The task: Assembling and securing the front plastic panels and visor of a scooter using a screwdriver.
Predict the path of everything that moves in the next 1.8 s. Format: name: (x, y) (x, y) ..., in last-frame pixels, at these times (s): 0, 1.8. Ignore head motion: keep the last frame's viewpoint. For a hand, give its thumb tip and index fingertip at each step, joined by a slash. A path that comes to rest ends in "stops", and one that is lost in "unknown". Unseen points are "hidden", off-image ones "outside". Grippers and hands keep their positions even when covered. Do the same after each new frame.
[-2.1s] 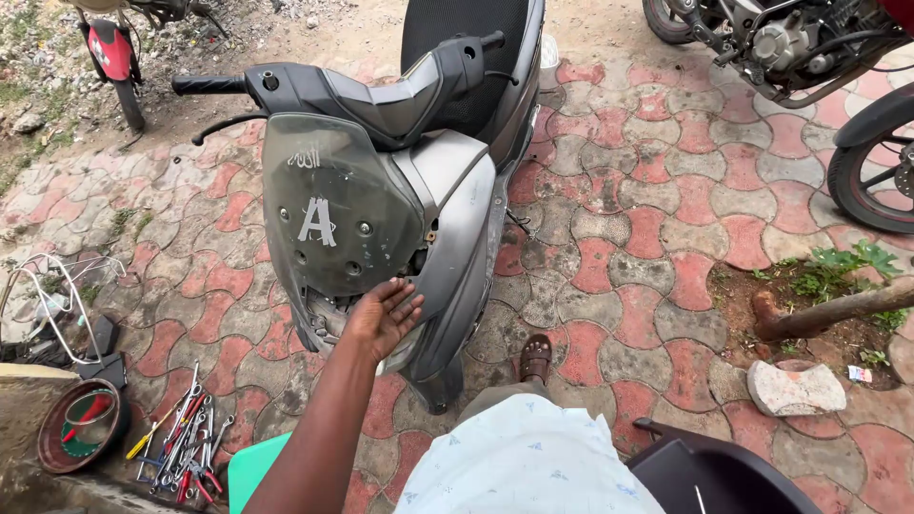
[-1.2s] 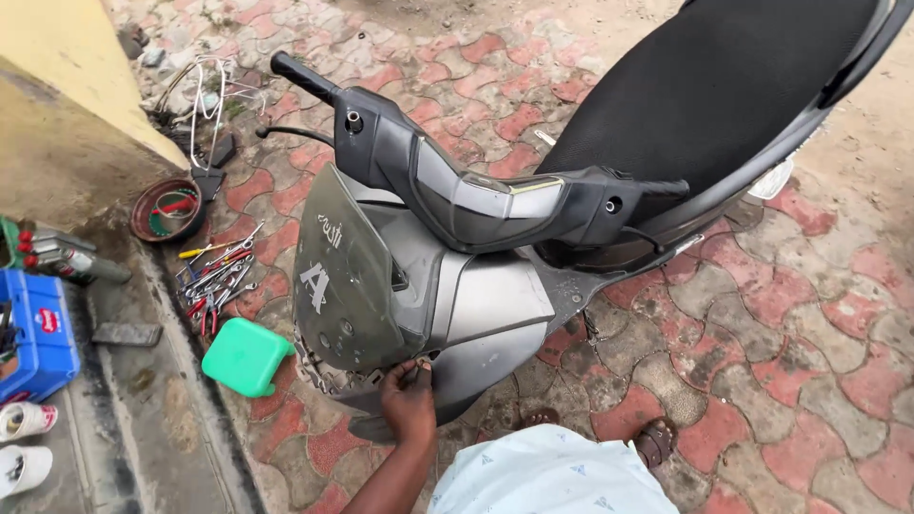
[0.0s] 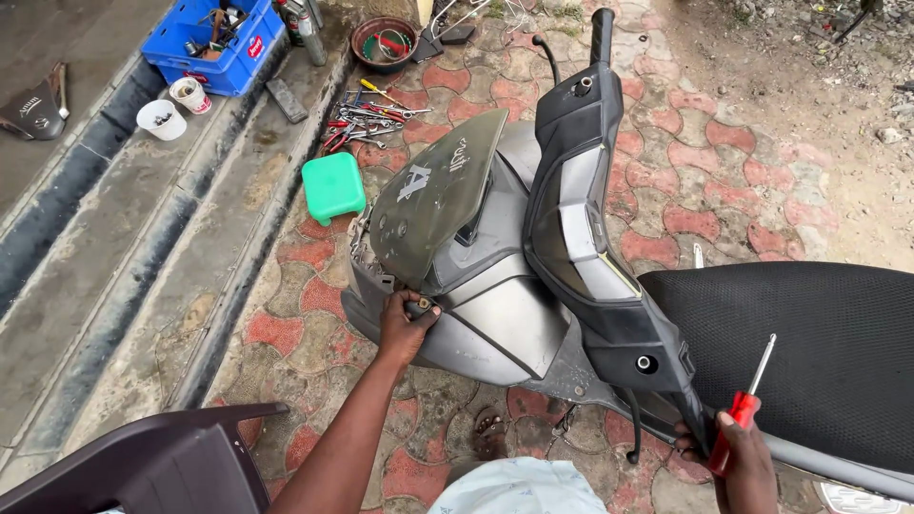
red-handled screwdriver: (743, 408) (739, 299)
scooter handlebar with grey cover: (586, 250) (635, 168)
left hand: (439, 312)/(420, 298) (378, 210)/(359, 196)
right hand: (728, 416)/(707, 411) (751, 319)/(756, 301)

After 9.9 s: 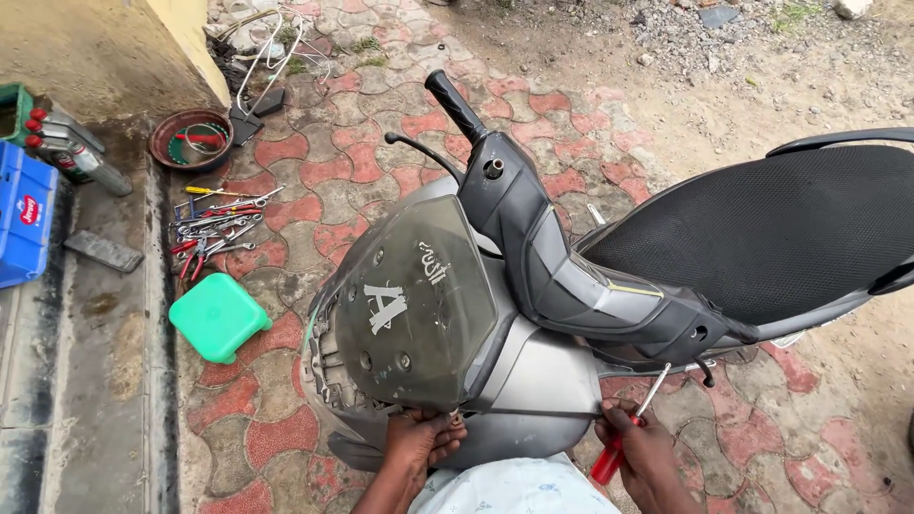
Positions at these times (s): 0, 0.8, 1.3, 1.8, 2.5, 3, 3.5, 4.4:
red-handled screwdriver: (628, 427) hidden hidden (604, 387) (612, 411) (613, 408) (594, 380) (633, 413)

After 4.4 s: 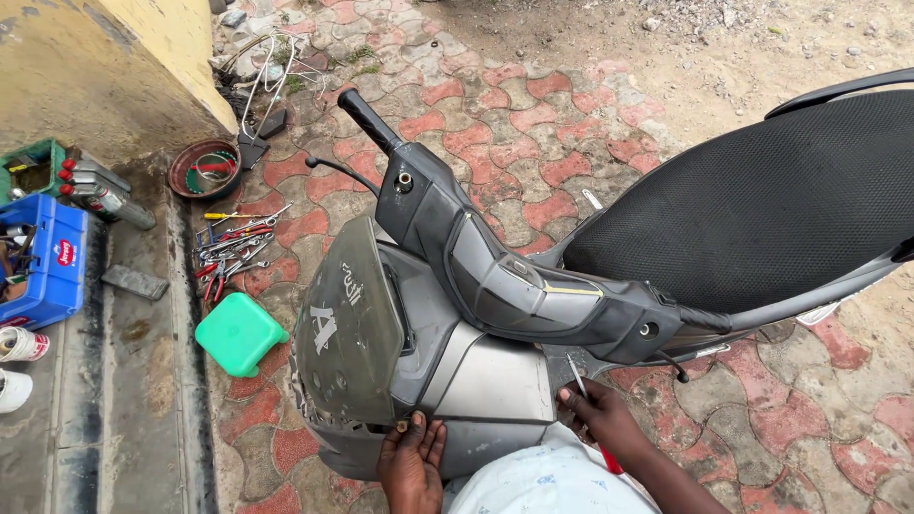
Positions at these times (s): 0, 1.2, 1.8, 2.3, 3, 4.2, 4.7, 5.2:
red-handled screwdriver: (594, 415) (733, 405) (582, 466) (666, 292) (600, 245) (605, 265) (568, 347) (567, 338)
scooter handlebar with grey cover: (511, 280) (502, 269) (510, 232) (478, 227) stops
left hand: (415, 418)/(408, 422) (415, 412)/(404, 416) (403, 370)/(392, 373) (382, 371)/(376, 371) (379, 372)/(375, 374) (379, 377)/(377, 385) (401, 423)/(416, 412) (433, 421)/(440, 409)
right hand: (559, 389)/(558, 405) (707, 377)/(705, 406) (578, 509)/(580, 478) (696, 267)/(675, 283) (619, 216)/(598, 242) (591, 239)/(593, 259) (536, 333)/(538, 338) (537, 335)/(538, 338)

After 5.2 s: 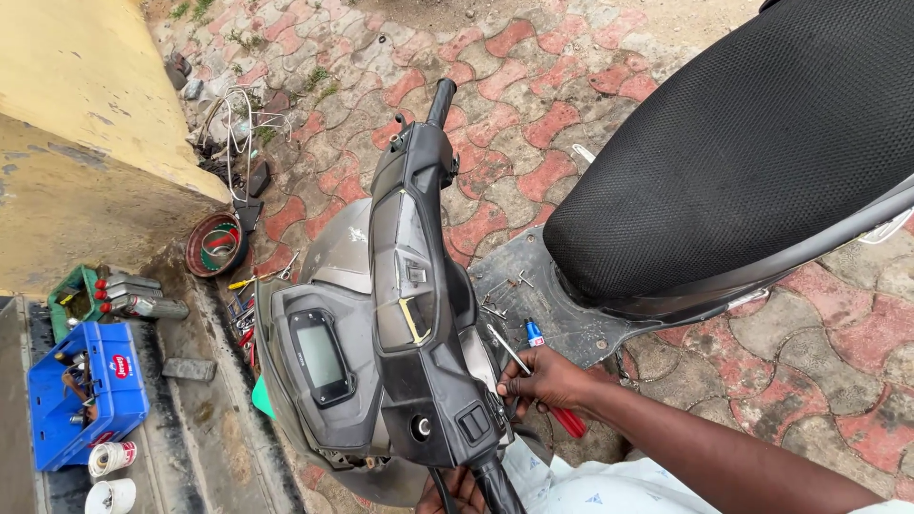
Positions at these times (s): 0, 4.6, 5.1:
red-handled screwdriver: (537, 383) (515, 407) (518, 410)
right hand: (502, 390)/(506, 390) (489, 377)/(505, 398) (498, 366)/(496, 407)

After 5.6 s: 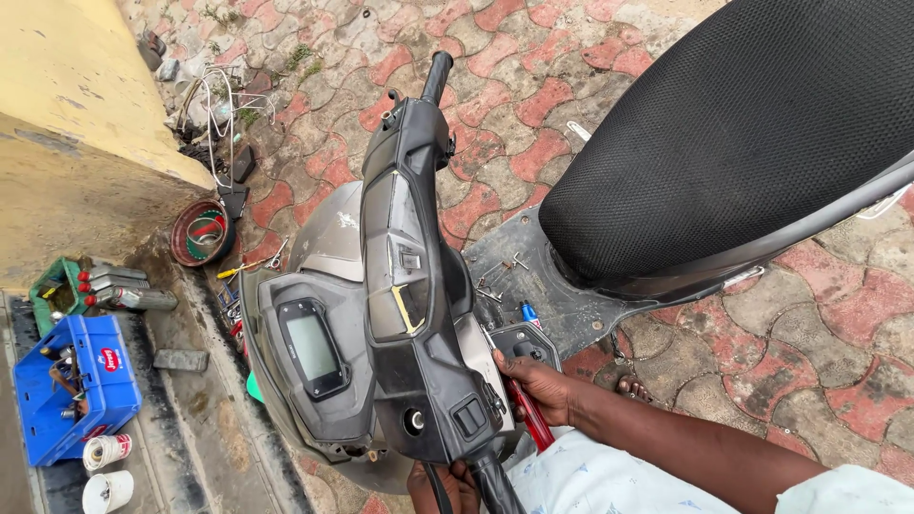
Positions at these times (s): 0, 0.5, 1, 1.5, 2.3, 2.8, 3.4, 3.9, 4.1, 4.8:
red-handled screwdriver: (517, 391) (520, 386) (558, 375) (597, 470) outside outside outside outside (631, 511) (637, 425)
right hand: (497, 351)/(496, 386) (497, 352)/(503, 382) (536, 337)/(522, 359) (602, 489)/(597, 471) outside outside outside outside outside (689, 443)/(659, 421)

